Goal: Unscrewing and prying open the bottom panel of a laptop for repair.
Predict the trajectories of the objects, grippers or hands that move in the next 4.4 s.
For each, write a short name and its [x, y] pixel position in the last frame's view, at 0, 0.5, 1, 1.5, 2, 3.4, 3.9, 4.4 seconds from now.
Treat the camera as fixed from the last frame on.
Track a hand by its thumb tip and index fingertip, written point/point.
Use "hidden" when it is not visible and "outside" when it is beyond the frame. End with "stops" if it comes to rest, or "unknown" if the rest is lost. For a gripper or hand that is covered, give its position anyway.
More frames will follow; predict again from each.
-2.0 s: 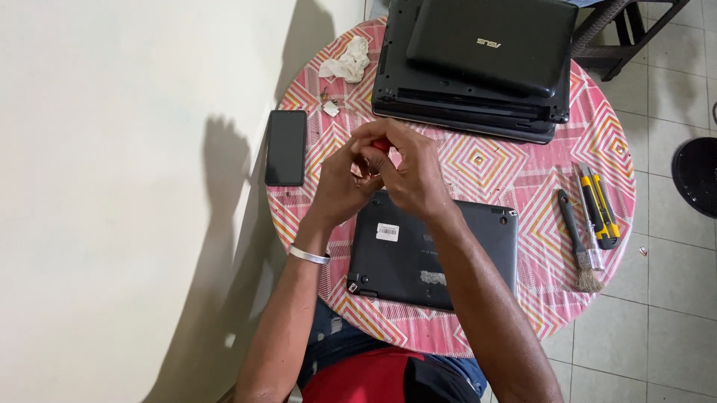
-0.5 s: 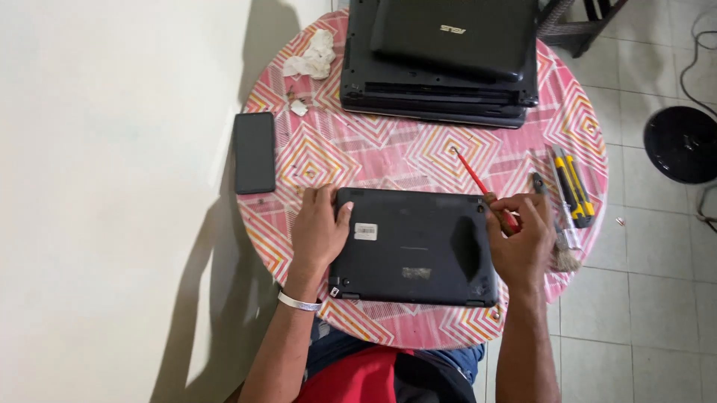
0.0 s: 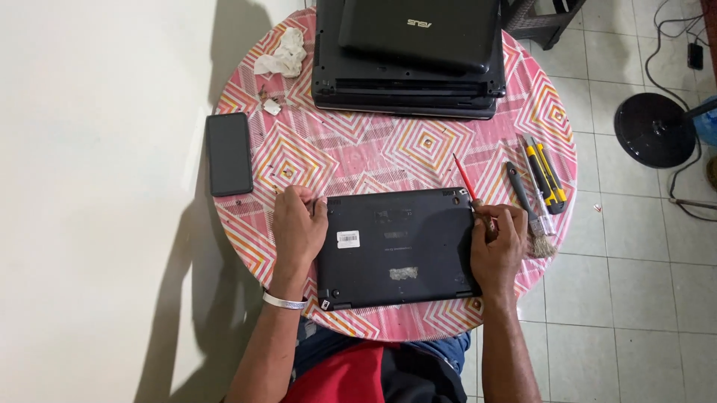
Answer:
black Dell laptop: [399, 249] [394, 255] [400, 219] [378, 221] [382, 228] hidden hidden [429, 218]
left hand: [321, 199]/[310, 195] [322, 196]/[308, 206] [252, 138]/[256, 136] [340, 181]/[355, 168] [357, 189]/[366, 188] [344, 186]/[345, 186] [343, 189]/[341, 190] [346, 192]/[345, 194]
right hand: [481, 220]/[481, 210] [465, 224]/[475, 217] [449, 259]/[479, 250] [374, 316]/[367, 302] [383, 318]/[355, 310] unknown

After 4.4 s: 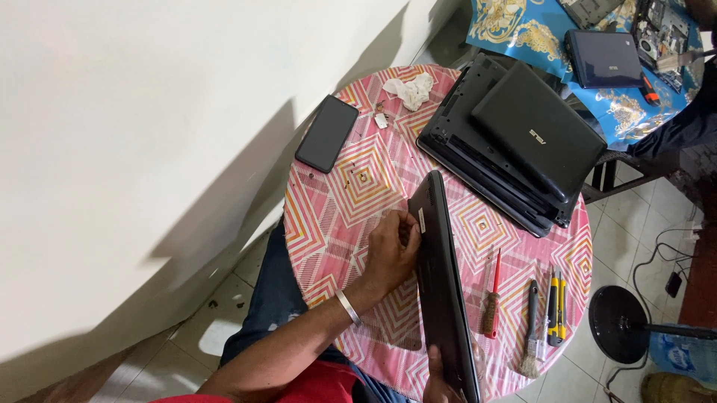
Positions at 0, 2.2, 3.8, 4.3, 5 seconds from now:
black Dell laptop: [444, 288] hidden hidden hidden [457, 281]
left hand: [415, 226]/[414, 227] [429, 185]/[429, 181] [362, 164]/[349, 173] [347, 172]/[345, 175] [437, 200]/[451, 184]

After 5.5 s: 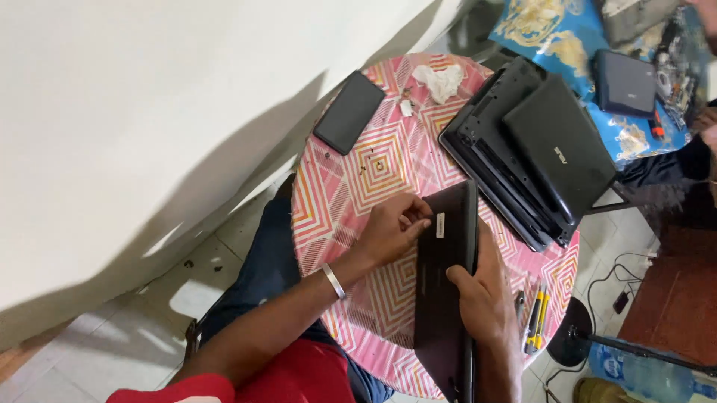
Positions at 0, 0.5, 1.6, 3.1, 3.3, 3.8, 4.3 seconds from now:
black Dell laptop: [445, 293] [420, 288] [432, 289] stops
left hand: [428, 223]/[426, 215] [419, 226]/[416, 224] [424, 228]/[424, 224] [427, 229]/[426, 225] [426, 228]/[425, 228] [424, 228]/[425, 230] [430, 227]/[423, 238]
right hand: [454, 271]/[458, 211] [420, 272]/[430, 205] [434, 273]/[444, 212] [439, 273]/[447, 213] [440, 273]/[448, 212] [438, 272]/[448, 213] [432, 273]/[443, 211]

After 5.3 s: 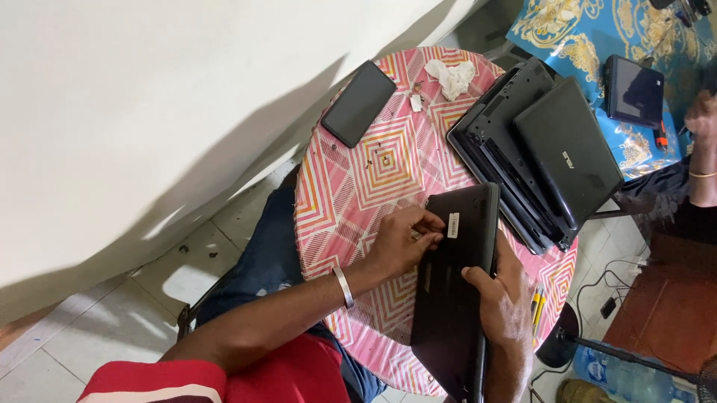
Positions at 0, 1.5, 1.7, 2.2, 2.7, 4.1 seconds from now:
black Dell laptop: [454, 291] [466, 295] [469, 295] [453, 311] [418, 270] [406, 259]
left hand: [442, 238]/[441, 226] [448, 227]/[447, 221] [456, 205]/[458, 184] [439, 237]/[422, 229] [379, 214]/[388, 209] [330, 248]/[347, 237]
right hand: [468, 271]/[467, 225] [481, 274]/[477, 252] [483, 275]/[482, 254] [508, 360]/[487, 309] [470, 308]/[498, 296] [465, 319]/[481, 310]

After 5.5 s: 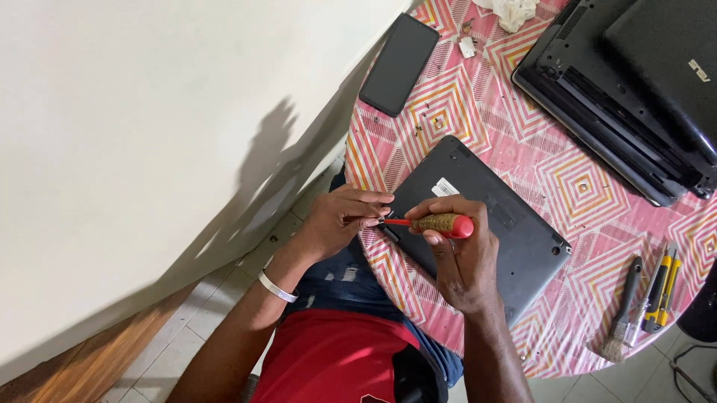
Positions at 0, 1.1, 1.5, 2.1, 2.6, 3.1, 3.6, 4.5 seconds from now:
red screwdriver: [423, 224] [424, 212] [425, 212] [417, 210] [418, 222] [405, 211] [415, 204] [514, 351]
left hand: [380, 214]/[388, 213] [384, 212]/[395, 210] [399, 218]/[401, 217] [390, 212]/[396, 217] [382, 220]/[398, 215] [380, 218]/[397, 198] [386, 218]/[403, 206] [392, 215]/[395, 196]
right hand: [433, 229]/[434, 209] [434, 206]/[448, 169] [427, 203]/[445, 166] [423, 215]/[416, 177] [402, 218]/[406, 190] [397, 219]/[400, 185] [404, 206]/[417, 189] [536, 305]/[551, 294]

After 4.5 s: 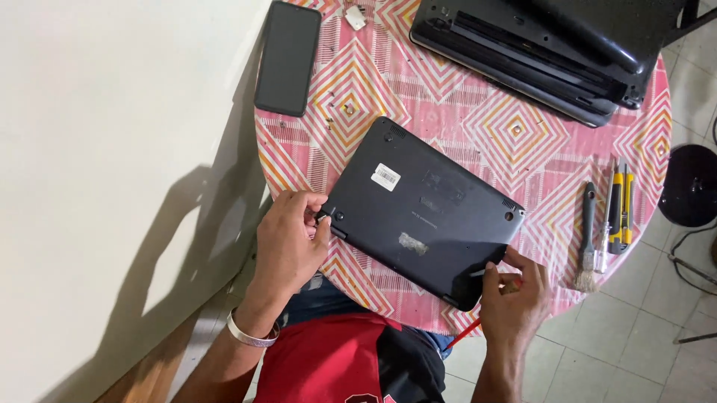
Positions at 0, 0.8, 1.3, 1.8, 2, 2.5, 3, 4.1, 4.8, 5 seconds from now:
black Dell laptop: [421, 213] [423, 219] [429, 221] [427, 224] [429, 224] [432, 228] [436, 237] [429, 230] stops
red screwdriver: [484, 317] [491, 312] [491, 314] [504, 314] [511, 325] [512, 316] [528, 304] [446, 245] [452, 239] [448, 234]
left hand: [326, 220]/[323, 201] [327, 217]/[323, 208] [337, 207]/[330, 200] [333, 215]/[329, 207] [333, 211]/[333, 198] [340, 235]/[334, 217] [346, 258]/[340, 249] [375, 223]/[402, 223] [385, 244]/[387, 229] [386, 245]/[383, 233]
right hand: [496, 265]/[508, 249] [501, 257]/[515, 249] [503, 258]/[518, 247] [511, 260]/[521, 248] [516, 267]/[520, 254] [513, 256]/[521, 249] [521, 236]/[523, 238] [465, 241]/[485, 230] [470, 207]/[493, 182] [474, 200]/[488, 179]

